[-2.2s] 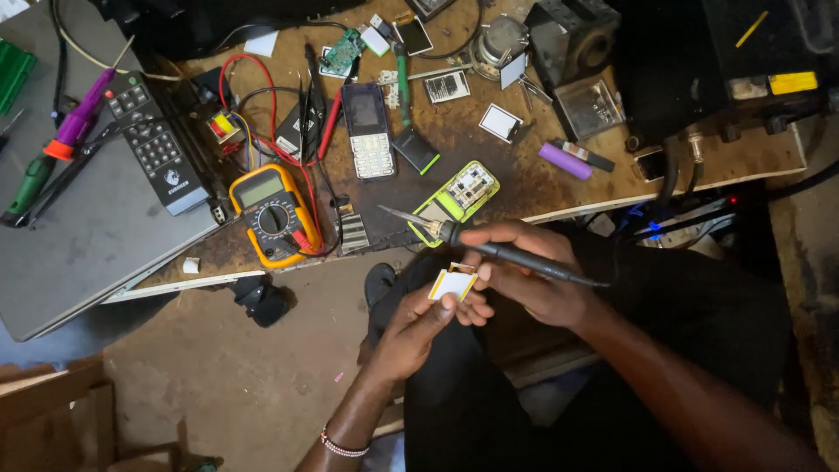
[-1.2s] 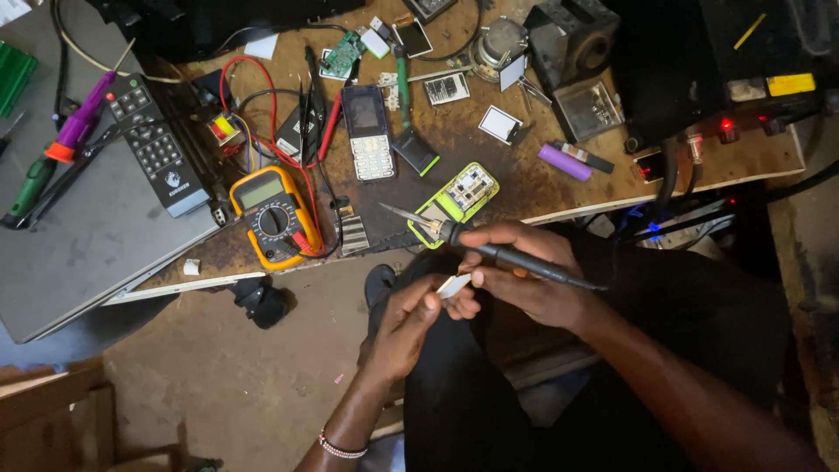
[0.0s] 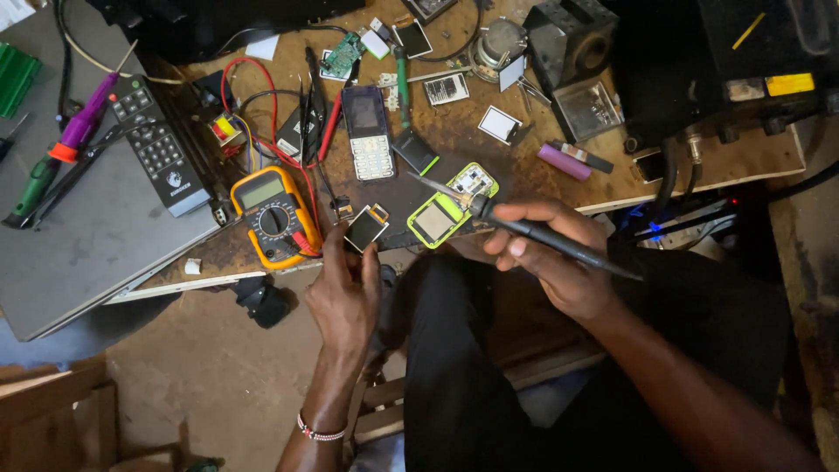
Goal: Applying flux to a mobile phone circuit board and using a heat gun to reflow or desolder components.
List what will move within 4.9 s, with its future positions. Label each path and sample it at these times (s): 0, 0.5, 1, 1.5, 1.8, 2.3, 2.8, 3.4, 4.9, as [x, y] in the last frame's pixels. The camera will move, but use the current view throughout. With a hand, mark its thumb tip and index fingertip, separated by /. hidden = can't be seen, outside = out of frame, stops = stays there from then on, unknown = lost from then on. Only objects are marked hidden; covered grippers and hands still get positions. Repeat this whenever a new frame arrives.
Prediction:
black soldering iron: [524, 228] [735, 99] outside outside outside outside hidden hidden hidden
left hand: [371, 250]/[348, 226] [370, 251]/[359, 235] [394, 267]/[391, 254] [401, 269]/[399, 257] [407, 272]/[406, 260] [415, 273]/[415, 262] [418, 279]/[419, 266] [412, 279]/[418, 269] [426, 278]/[420, 239]
right hand: [508, 242]/[497, 209] [783, 153]/[777, 96] outside outside outside outside outside [745, 189]/[732, 184] [474, 223]/[470, 183]

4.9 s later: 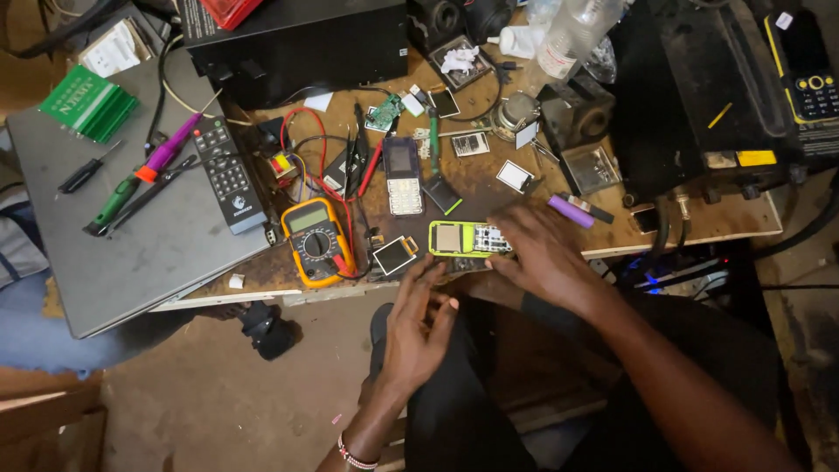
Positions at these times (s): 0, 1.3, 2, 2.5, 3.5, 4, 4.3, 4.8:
phone circuit board with white keypad: [492, 239] [470, 264] [447, 275] [446, 284] [443, 286] [444, 285] [438, 288] [447, 285]
black phone battery with green edge: [442, 195] [442, 195] [442, 195] [442, 195] [463, 202] [468, 278] [457, 281] [478, 262]
left hand: [451, 300]/[447, 265] [457, 304]/[463, 278] [452, 300]/[448, 284] [443, 295]/[437, 283] [447, 299]/[439, 287] [445, 297]/[438, 284] [442, 296]/[442, 292] [440, 293]/[436, 282]
right hand: [492, 257]/[490, 222] [488, 259]/[501, 256] [453, 302]/[444, 292] [455, 245]/[448, 209] [476, 221]/[465, 207] [474, 284]/[463, 283] [465, 281]/[456, 284] [490, 249]/[481, 231]

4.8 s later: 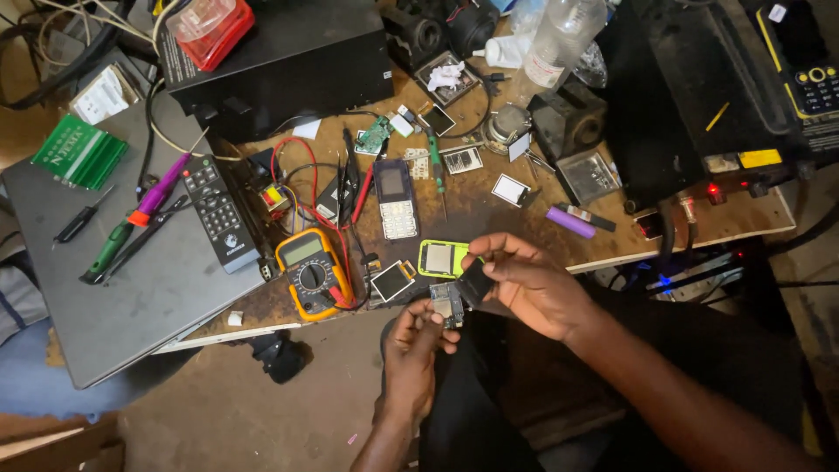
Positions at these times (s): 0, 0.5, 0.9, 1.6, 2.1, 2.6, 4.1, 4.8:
black phone battery with green edge: [476, 282] [456, 291] [450, 290] stops
right hand: [486, 270]/[476, 252] [464, 277]/[459, 268] [455, 291]/[442, 276] [457, 296]/[438, 283] [460, 302]/[441, 289] [463, 304]/[449, 298] [464, 311]/[454, 308] [462, 337]/[464, 314]

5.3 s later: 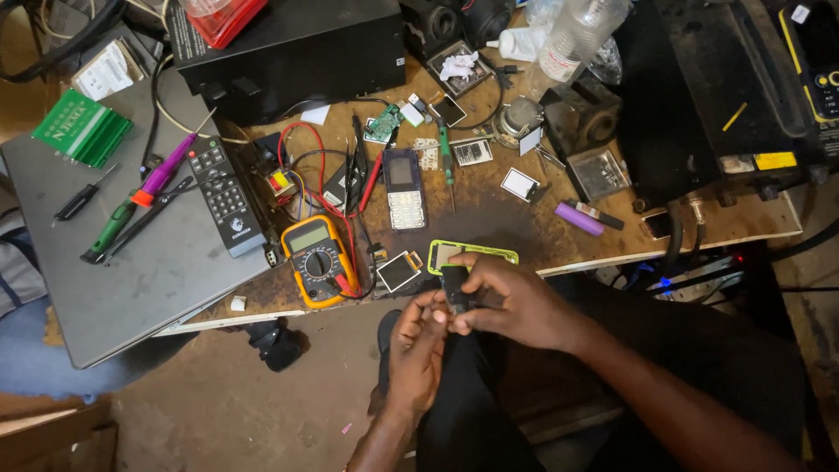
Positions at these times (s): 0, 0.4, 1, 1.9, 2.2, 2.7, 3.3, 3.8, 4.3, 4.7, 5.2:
lime green phone housing: [472, 254] [474, 276] [455, 332] stops
phone circuit board with white keypad: [458, 302] [476, 260] [450, 308] stops
black phone battery with green edge: [455, 283] [475, 251] [448, 295] hidden hidden hidden hidden hidden hidden hidden hidden
left hand: [441, 314]/[442, 294] [437, 310]/[442, 297] [429, 310]/[428, 300] [427, 312]/[431, 311] [428, 311]/[432, 309] stops
right hand: [463, 322]/[469, 296] [495, 275]/[500, 264] [473, 313]/[470, 304] [460, 320]/[467, 311] stops

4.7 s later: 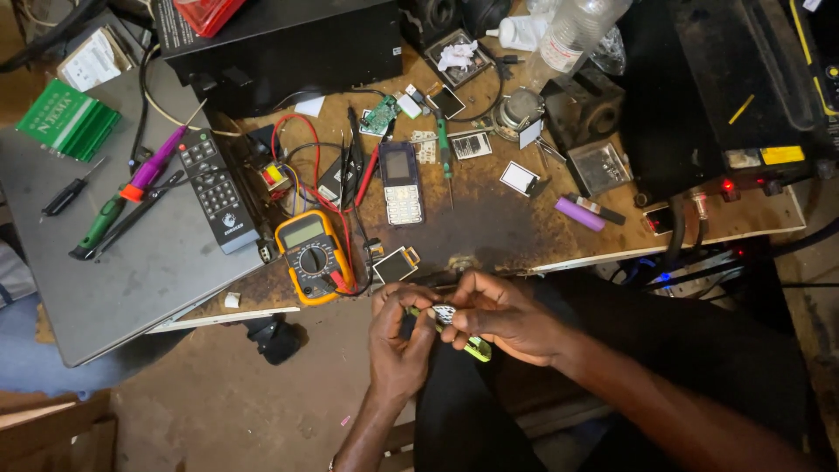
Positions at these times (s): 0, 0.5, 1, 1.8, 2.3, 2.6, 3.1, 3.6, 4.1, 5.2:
lime green phone housing: [454, 334] [453, 335] [453, 335] [453, 335] [452, 336] [452, 336] [453, 336] [455, 337] [453, 334] [429, 294]
left hand: [428, 310]/[431, 309] [427, 309]/[432, 309] [429, 308]/[432, 307] [428, 309]/[433, 309] [428, 310]/[433, 308] [426, 311]/[432, 309] [425, 311]/[431, 307] [427, 308]/[434, 302] [413, 300]/[421, 299] [427, 316]/[441, 318]
right hand: [456, 319]/[463, 311] [456, 320]/[464, 311] [456, 321]/[463, 311] [458, 321]/[462, 310] [458, 319]/[463, 311] [456, 319]/[463, 309] [456, 320]/[462, 310] [453, 320]/[459, 310] [459, 314]/[463, 306] [451, 336]/[466, 308]

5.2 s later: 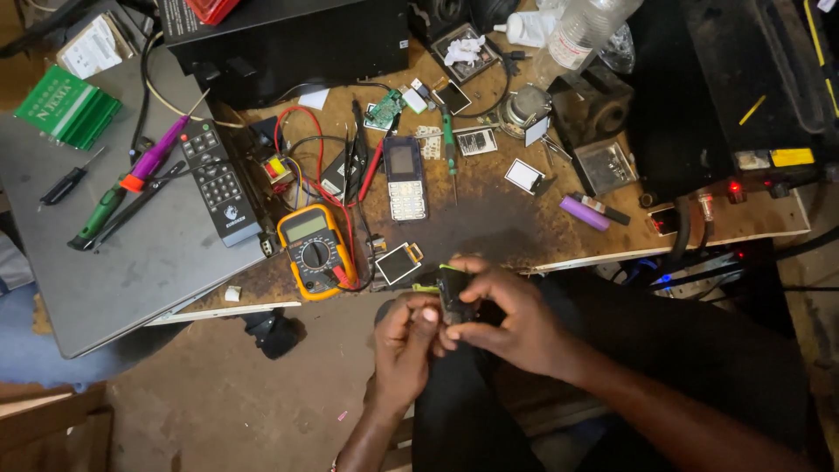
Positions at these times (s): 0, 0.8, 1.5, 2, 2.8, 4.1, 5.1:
lime green phone housing: [433, 288] hidden hidden hidden [429, 323] [445, 326] [445, 325]
left hand: [431, 311]/[445, 313] [432, 308]/[436, 305] [436, 311]/[435, 308] [436, 311]/[436, 309] [433, 308]/[437, 294] stops
right hand: [454, 332]/[470, 304] [448, 338]/[461, 307] [450, 341]/[462, 310] [451, 341]/[463, 311] [471, 315]/[470, 304] stops

